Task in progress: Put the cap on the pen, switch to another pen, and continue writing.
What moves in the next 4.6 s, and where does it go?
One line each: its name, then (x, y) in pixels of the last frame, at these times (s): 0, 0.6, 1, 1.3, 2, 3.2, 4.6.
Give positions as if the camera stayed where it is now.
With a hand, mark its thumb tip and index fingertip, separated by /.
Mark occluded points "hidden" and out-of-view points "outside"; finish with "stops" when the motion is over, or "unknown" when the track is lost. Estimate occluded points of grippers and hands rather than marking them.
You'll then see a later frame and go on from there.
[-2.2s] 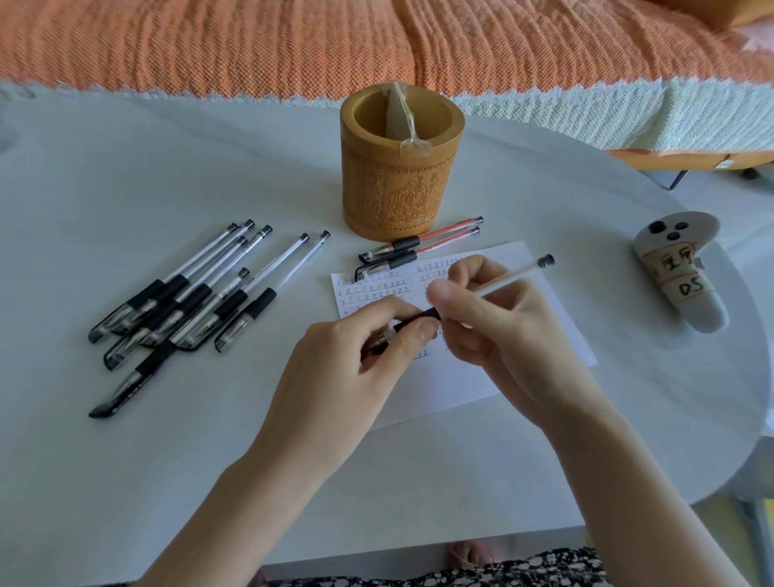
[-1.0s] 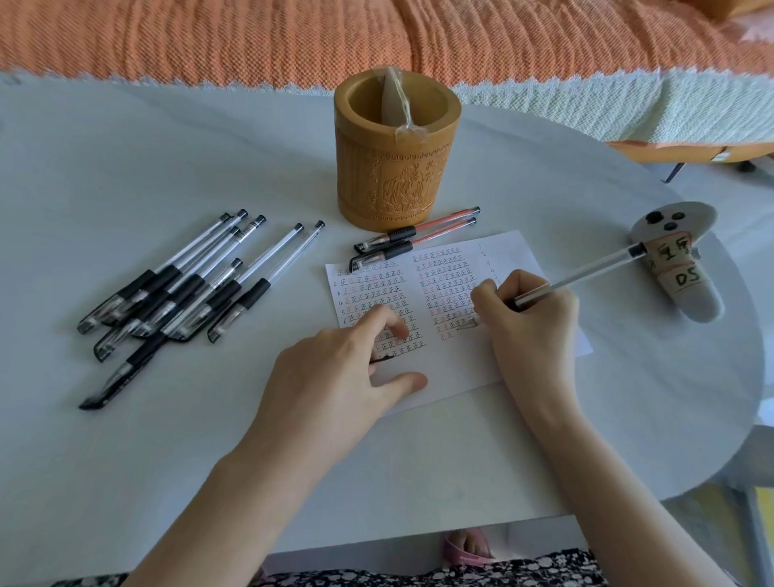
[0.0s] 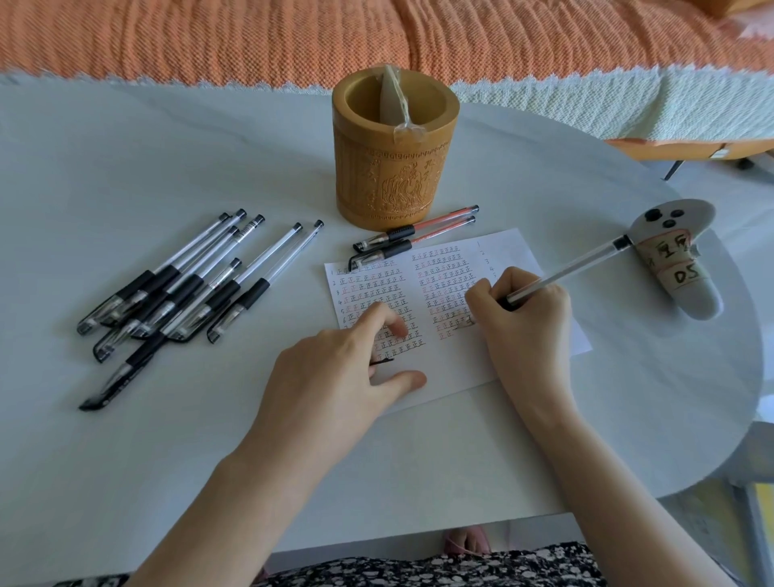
clear gel pen with black grip: (548, 281) (547, 280) (547, 281) (551, 281) (549, 281) (578, 276) (474, 281)
left hand: (436, 368)/(404, 328) (435, 367)/(405, 326) (436, 368)/(403, 328) (436, 368)/(403, 328) (436, 368)/(406, 327) (436, 346)/(419, 322) (413, 330)/(403, 334)
right hand: (479, 291)/(507, 320) (476, 297)/(509, 320) (478, 294)/(509, 320) (481, 294)/(510, 321) (479, 297)/(512, 321) (482, 263)/(515, 306) (426, 298)/(425, 300)

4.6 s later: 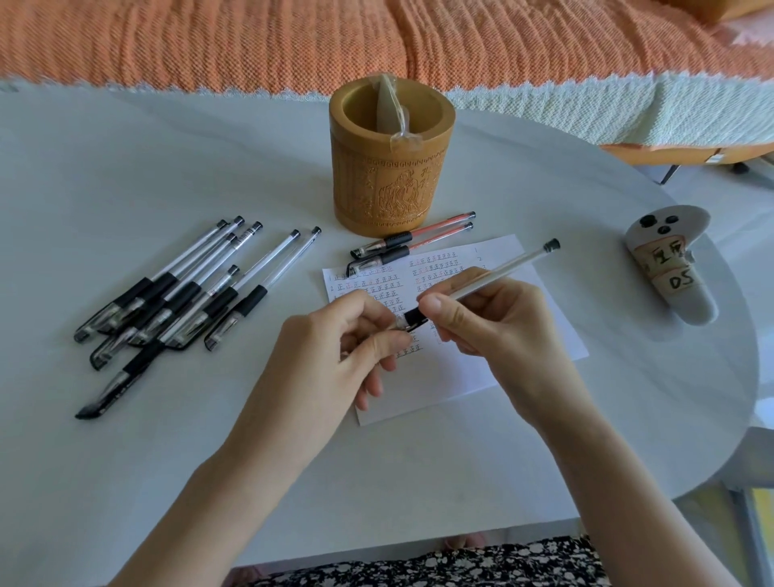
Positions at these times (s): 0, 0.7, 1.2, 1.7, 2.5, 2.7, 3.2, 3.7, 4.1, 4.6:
clear gel pen with black grip: (469, 289) (443, 285) (440, 267) (423, 253) stops
clear gel pen with black grip: (264, 288) (264, 288) (264, 288) (264, 288) (397, 285) (410, 285) (471, 310) (553, 289) stops
left hand: (410, 338)/(400, 341) (398, 321)/(388, 327) (363, 302)/(361, 290) (268, 305)/(280, 289) (384, 318)/(382, 295) (392, 307)/(390, 324) (450, 341)/(431, 325) (445, 365)/(414, 324) stops
right hand: (423, 306)/(422, 308) (410, 289)/(394, 301) (411, 262)/(408, 295) (425, 265)/(410, 287) (421, 249)/(414, 276) (440, 246)/(422, 272) (438, 285)/(479, 291) (471, 272)/(500, 310) (493, 293)/(510, 321) (486, 294)/(506, 323)

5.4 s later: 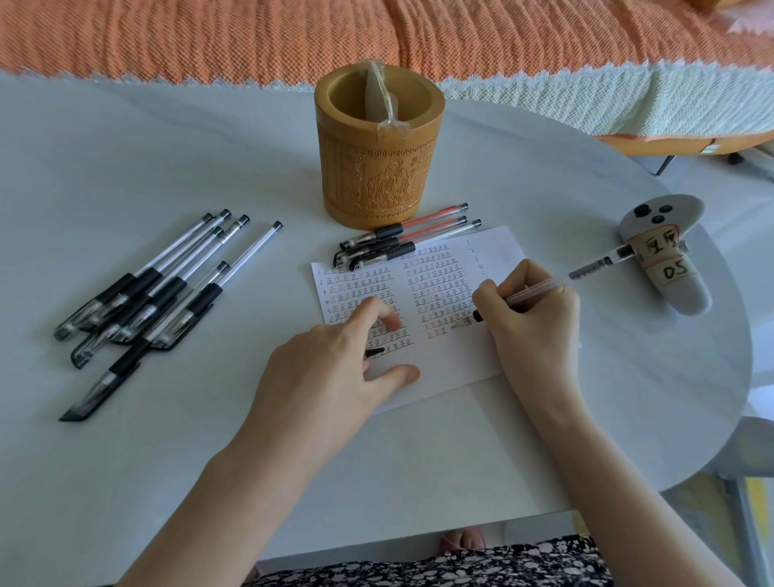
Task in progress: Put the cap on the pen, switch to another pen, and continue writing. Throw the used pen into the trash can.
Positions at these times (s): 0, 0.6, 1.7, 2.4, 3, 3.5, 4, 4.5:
clear gel pen with black grip: (543, 286) (541, 286) (474, 311) (474, 292) (596, 325) (756, 553) outside hidden
left hand: (429, 362)/(401, 321) (432, 359)/(403, 319) (450, 367)/(439, 324) (435, 331)/(404, 337) (573, 388)/(523, 379) (759, 553)/(736, 500) (663, 481)/(655, 442) (207, 314)/(211, 293)
right hand: (480, 291)/(505, 316) (477, 295)/(502, 317) (397, 314)/(443, 334) (435, 294)/(431, 303) (539, 292)/(519, 332) (693, 517)/(750, 580) (768, 501)/outside (425, 338)/(436, 305)

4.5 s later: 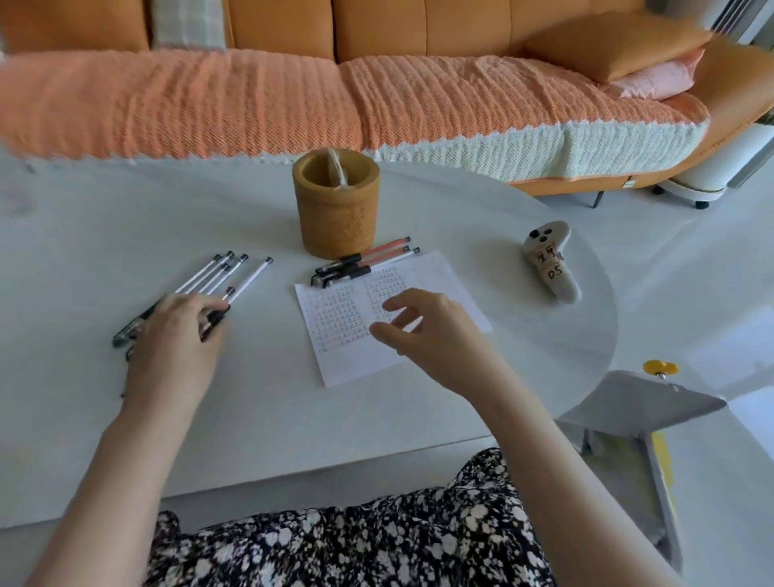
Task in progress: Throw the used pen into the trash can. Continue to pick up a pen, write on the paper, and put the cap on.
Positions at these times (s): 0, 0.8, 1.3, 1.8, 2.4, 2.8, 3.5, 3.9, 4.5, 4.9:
clear gel pen with black grip and barcode: (227, 303) (354, 276) (381, 276) (435, 275) (460, 280) (457, 284) (453, 285) stops
left hand: (221, 321)/(223, 307) (323, 305)/(333, 271) (352, 292)/(361, 317) (373, 300)/(365, 308) (383, 341)/(360, 314) stops
right hand: (369, 320)/(380, 303) (334, 257)/(328, 282) (355, 271)/(368, 292) (402, 261)/(423, 280) (401, 272)/(425, 305) (405, 281)/(428, 314) (411, 290)/(430, 313) (410, 292)/(430, 313) (413, 292)/(433, 312) (411, 296)/(427, 309)

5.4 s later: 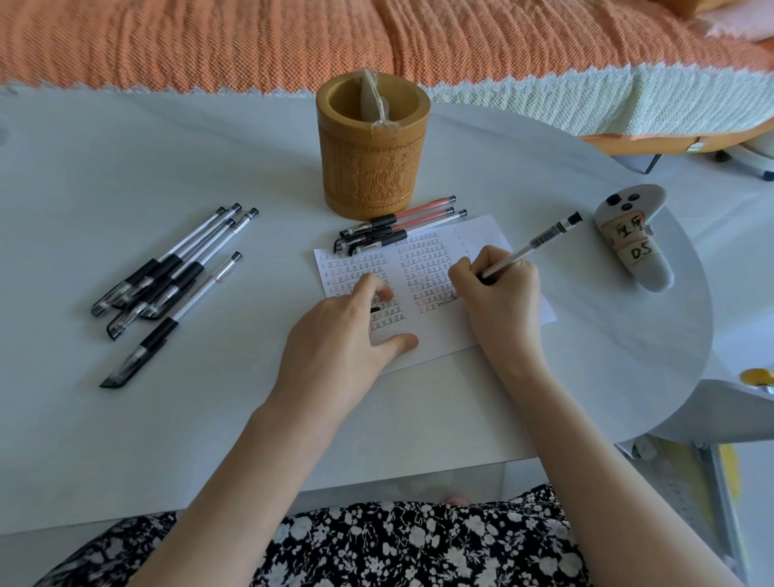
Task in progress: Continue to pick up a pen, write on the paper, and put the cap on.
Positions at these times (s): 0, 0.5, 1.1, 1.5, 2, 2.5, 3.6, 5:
clear gel pen with black grip and barcode: (510, 259) (510, 260) (512, 259) (509, 260) (511, 260) (508, 254) (455, 277) (394, 249)
left hand: (423, 326)/(392, 289) (423, 326)/(392, 289) (421, 327)/(391, 290) (425, 327)/(393, 288) (425, 327)/(393, 290) (403, 319)/(426, 277) (413, 327)/(388, 311) (226, 276)/(236, 252)
right hand: (459, 270)/(483, 289) (458, 268)/(481, 290) (459, 272)/(480, 291) (458, 272)/(482, 292) (462, 274)/(486, 286) (463, 233)/(451, 259) (412, 294)/(410, 298) (433, 254)/(414, 268)

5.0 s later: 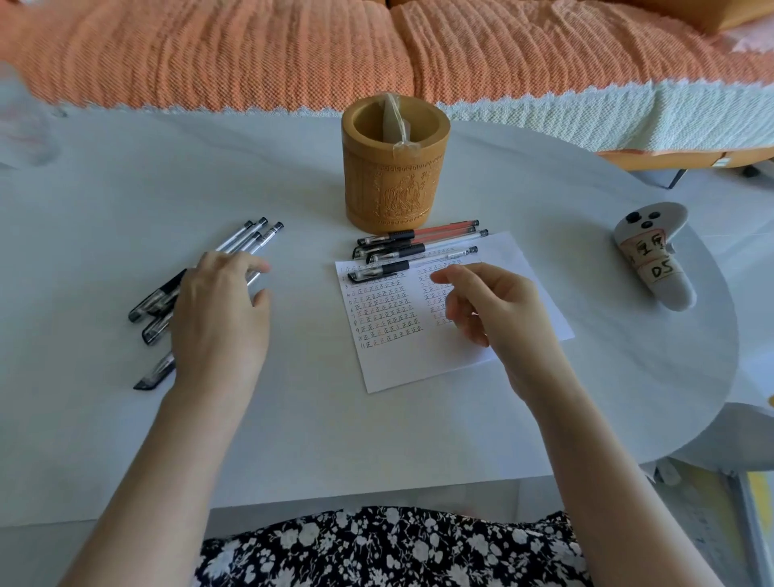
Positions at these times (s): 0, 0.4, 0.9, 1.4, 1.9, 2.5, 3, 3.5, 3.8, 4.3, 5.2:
clear gel pen with black grip and red mark: (166, 366) (283, 295) (402, 304) (415, 294) (431, 295) (437, 295) (478, 294) (552, 273) (543, 266) (540, 271) (535, 269)
left hand: (252, 287)/(262, 264) (323, 275)/(320, 254) (410, 305)/(402, 298) (416, 296)/(412, 316) (435, 293)/(432, 320) (439, 298)/(433, 330) (460, 320)/(449, 323) (423, 312)/(430, 320) (431, 334)/(412, 328) (436, 345)/(413, 327) (435, 344)/(412, 326)
right hand: (451, 269)/(431, 283) (417, 269)/(403, 278) (459, 242)/(434, 257) (490, 234)/(463, 247) (503, 238)/(479, 251) (507, 236)/(486, 249) (443, 276)/(474, 292) (480, 251)/(486, 278) (467, 254)/(481, 289) (484, 277)/(509, 307) (479, 280)/(505, 307)

